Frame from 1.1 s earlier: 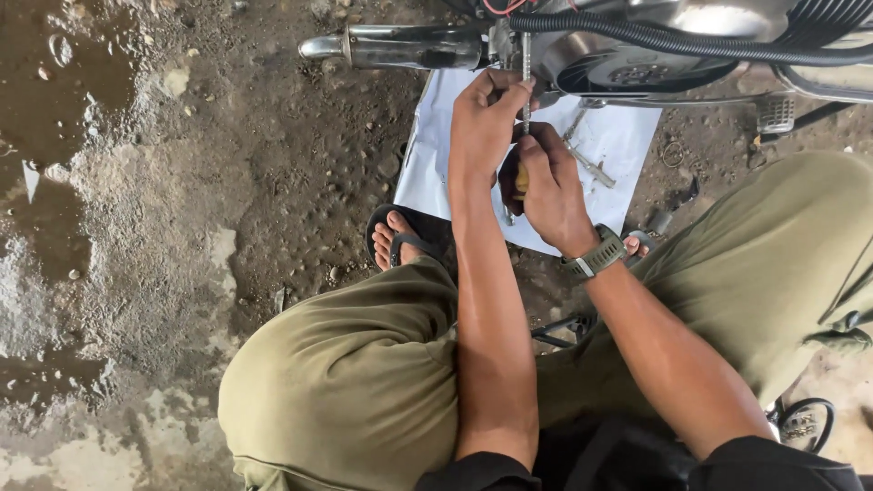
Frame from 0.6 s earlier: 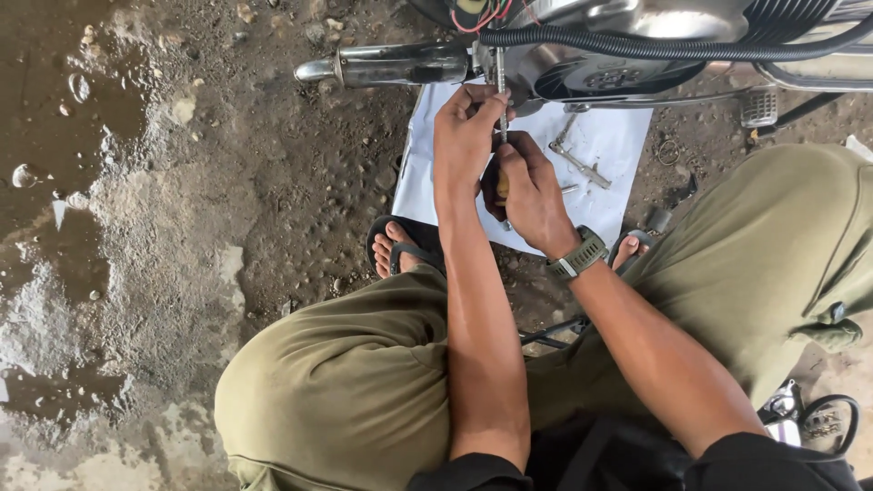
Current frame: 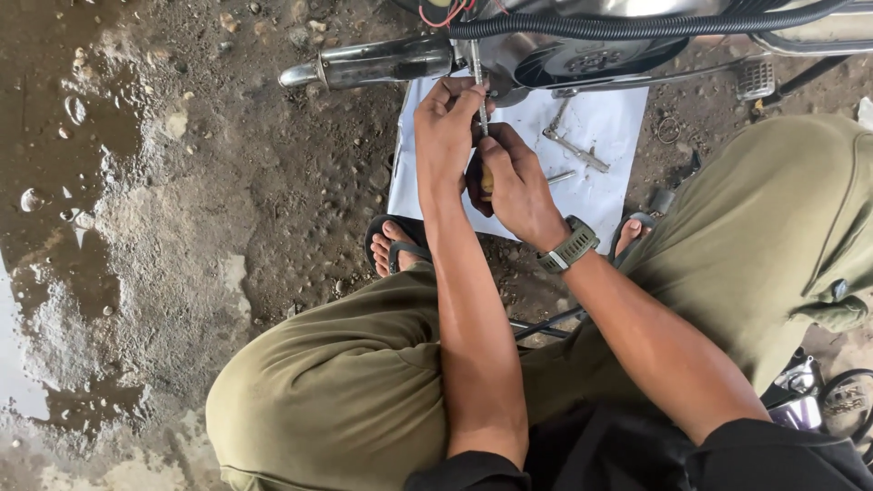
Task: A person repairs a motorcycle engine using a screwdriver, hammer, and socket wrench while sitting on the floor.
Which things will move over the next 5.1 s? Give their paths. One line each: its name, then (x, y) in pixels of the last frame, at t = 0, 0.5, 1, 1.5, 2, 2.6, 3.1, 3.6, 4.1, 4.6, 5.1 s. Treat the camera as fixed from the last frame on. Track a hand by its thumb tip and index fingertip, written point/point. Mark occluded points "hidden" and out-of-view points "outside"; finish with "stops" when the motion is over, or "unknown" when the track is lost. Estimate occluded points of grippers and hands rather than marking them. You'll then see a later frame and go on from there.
screwdriver with yellow and brown handle: (486, 153) (487, 151) (471, 125) (475, 128) (472, 144) (464, 146) (467, 142) (464, 142) (472, 144) stops
left hand: (479, 89)/(482, 93) (477, 85)/(480, 87) (472, 79)/(479, 93) (480, 82)/(484, 83) (487, 84)/(471, 90) (478, 80)/(459, 81) (480, 75)/(457, 80) (477, 69)/(464, 77) (491, 75)/(474, 82) (497, 68)/(476, 74) (486, 64)/(474, 70)
right hand: (485, 136)/(488, 161) (488, 133)/(480, 151) (466, 121)/(453, 145) (463, 124)/(452, 139) (486, 164)/(452, 160) (464, 139)/(443, 160) (466, 140)/(445, 150) (473, 146)/(452, 143) (482, 107)/(467, 136) (476, 93)/(459, 124) (475, 108)/(453, 134)

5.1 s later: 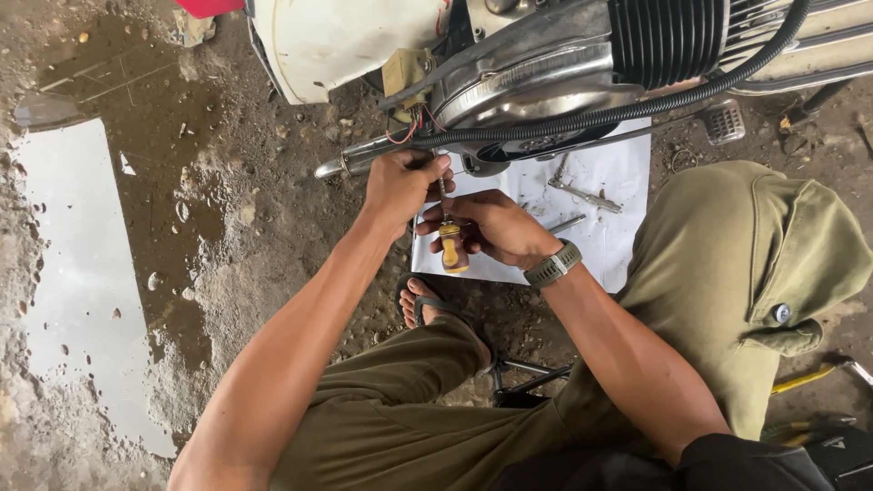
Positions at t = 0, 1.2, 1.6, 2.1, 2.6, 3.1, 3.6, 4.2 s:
left hand: (452, 159)/(447, 163) (449, 152)/(442, 162) (447, 156)/(448, 162) (444, 151)/(446, 162) (436, 148)/(441, 157) (429, 150)/(437, 151) stops

